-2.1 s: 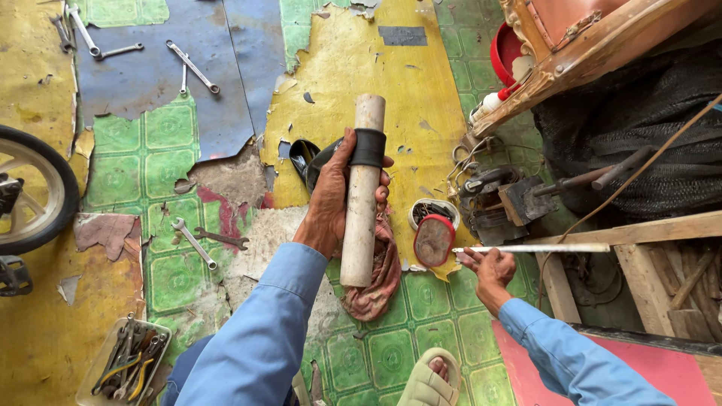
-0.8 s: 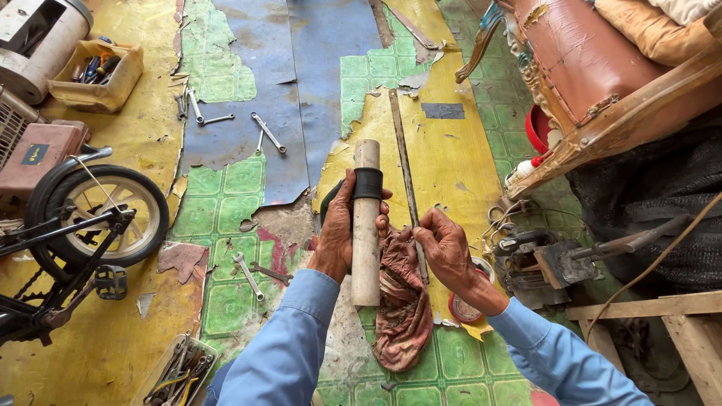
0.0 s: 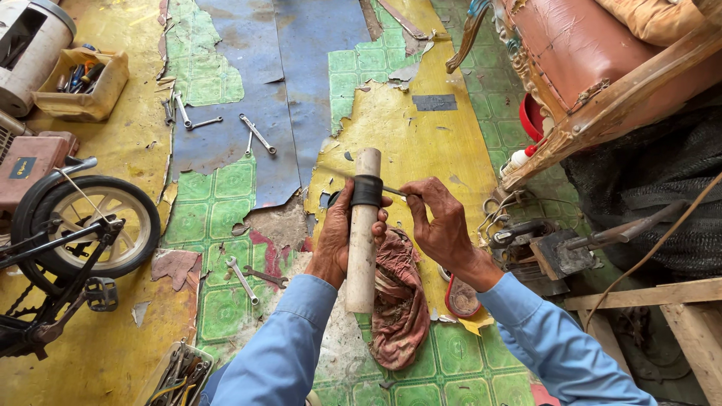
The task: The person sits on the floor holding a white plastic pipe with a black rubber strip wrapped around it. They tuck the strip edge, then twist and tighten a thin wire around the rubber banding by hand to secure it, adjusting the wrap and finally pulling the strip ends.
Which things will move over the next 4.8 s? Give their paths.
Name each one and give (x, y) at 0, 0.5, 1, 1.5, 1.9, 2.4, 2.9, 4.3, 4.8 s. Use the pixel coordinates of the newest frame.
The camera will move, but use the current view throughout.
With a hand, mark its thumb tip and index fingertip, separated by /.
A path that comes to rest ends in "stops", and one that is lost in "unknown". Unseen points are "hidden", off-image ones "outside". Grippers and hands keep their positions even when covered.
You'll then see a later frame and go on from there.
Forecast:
white plastic pipe: (363, 230) (372, 236) (375, 240) (380, 240) stops
black rubber inner tube strip: (365, 191) (376, 198) (380, 200) stops
thin metal saw blade: (397, 192) (377, 208) (385, 206) (397, 196) (385, 210) (412, 191) (397, 196) (415, 198) (427, 186)
left hand: (343, 177)/(385, 199) (355, 181)/(386, 196) (357, 185)/(392, 202) (366, 184)/(400, 209) (367, 183)/(399, 205) (369, 187)/(390, 197) (373, 187)/(396, 200) (365, 184)/(396, 203) (366, 184)/(403, 203)
right hand: (410, 196)/(407, 189) (414, 194)/(406, 190) (425, 194)/(416, 190) (429, 191)/(419, 186) (422, 196)/(412, 192) (425, 192)/(414, 187) (425, 196)/(414, 189) (426, 198)/(415, 191) (432, 191)/(421, 187)

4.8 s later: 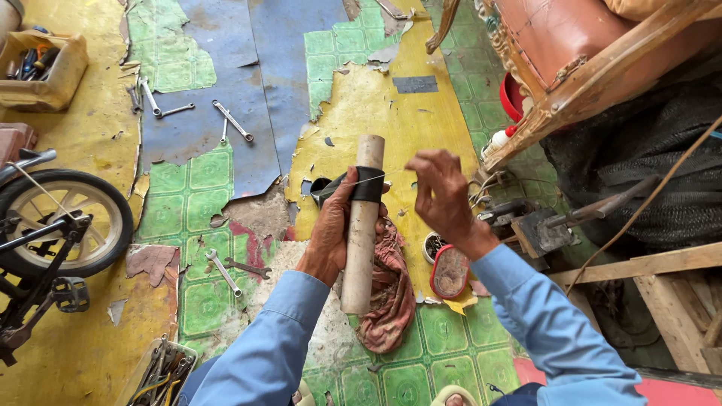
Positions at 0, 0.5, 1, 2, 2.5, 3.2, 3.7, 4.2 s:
thin metal saw blade: (408, 169) (406, 178) (376, 190) (377, 196) (390, 188) (382, 196) (384, 192) (388, 179)

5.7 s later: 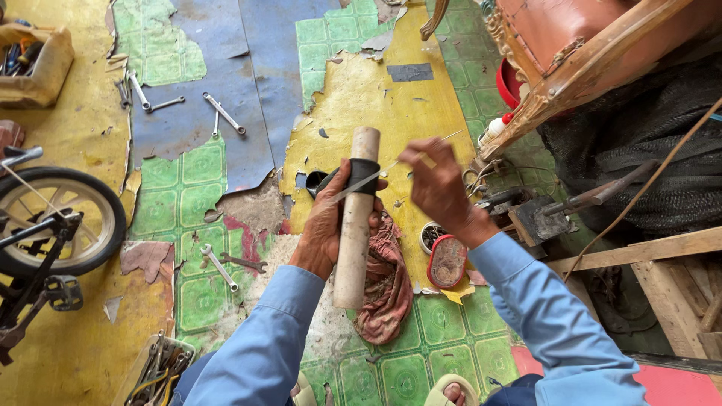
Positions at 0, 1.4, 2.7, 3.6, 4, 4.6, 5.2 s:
thin metal saw blade: (387, 169) (384, 166) (388, 169) (401, 159) (393, 169) (400, 162) (401, 159)
left hand: (337, 160)/(370, 174) (354, 161)/(374, 175) (351, 160)/(379, 175) (340, 157)/(372, 167) stops

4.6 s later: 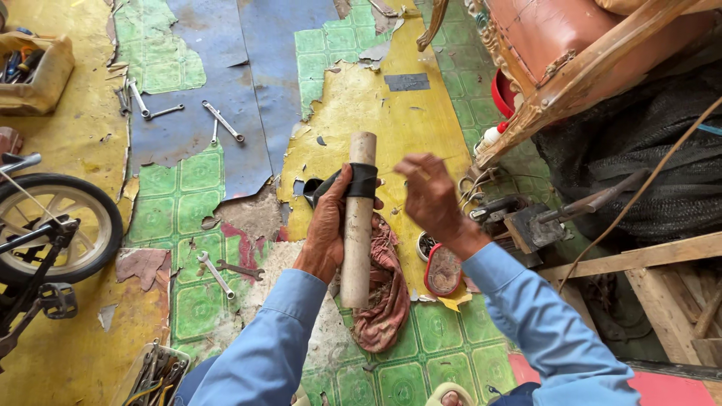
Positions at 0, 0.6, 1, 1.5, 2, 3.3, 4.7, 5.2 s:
thin metal saw blade: (397, 170) (398, 167) (367, 189) (395, 166) (364, 191) (372, 185) (387, 177) (379, 182)

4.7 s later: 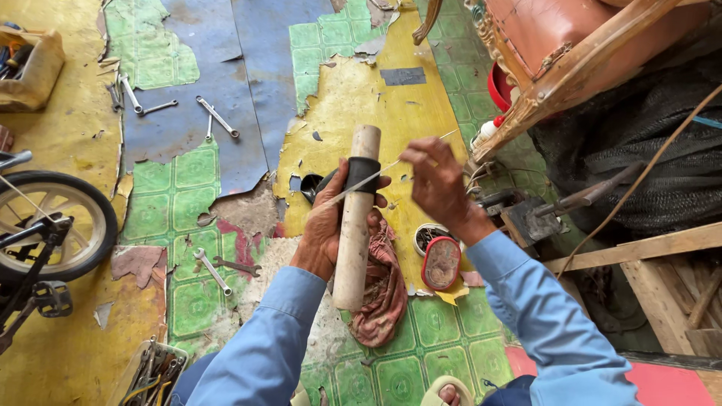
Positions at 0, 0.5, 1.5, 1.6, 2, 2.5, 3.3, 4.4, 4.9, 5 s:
thin metal saw blade: (384, 171) (375, 177) (368, 185) (381, 172) (386, 168) (375, 184) (383, 175) (382, 174) (372, 182) (384, 172)
left hand: (336, 159)/(377, 172) (332, 158)/(378, 173) (336, 160)/(377, 175) (340, 163)/(374, 172) (340, 164)/(374, 175) (343, 162)/(377, 173) (346, 163)/(374, 173) stops

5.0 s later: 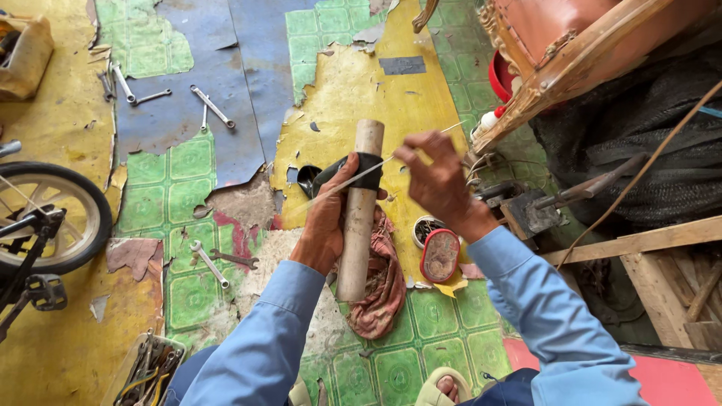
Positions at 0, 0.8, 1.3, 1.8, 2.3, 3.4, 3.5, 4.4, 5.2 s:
thin metal saw blade: (382, 164) (365, 176) (385, 159) (370, 176) (385, 167) (378, 171) (384, 162) (387, 158) (377, 173)
left hand: (349, 153)/(372, 167) (343, 152)/(373, 168) (342, 152)/(367, 161) (338, 150)/(371, 164) (335, 152)/(373, 166) (333, 150)/(374, 164) (333, 152)/(370, 161) (339, 153)/(375, 164) (344, 154)/(379, 167)

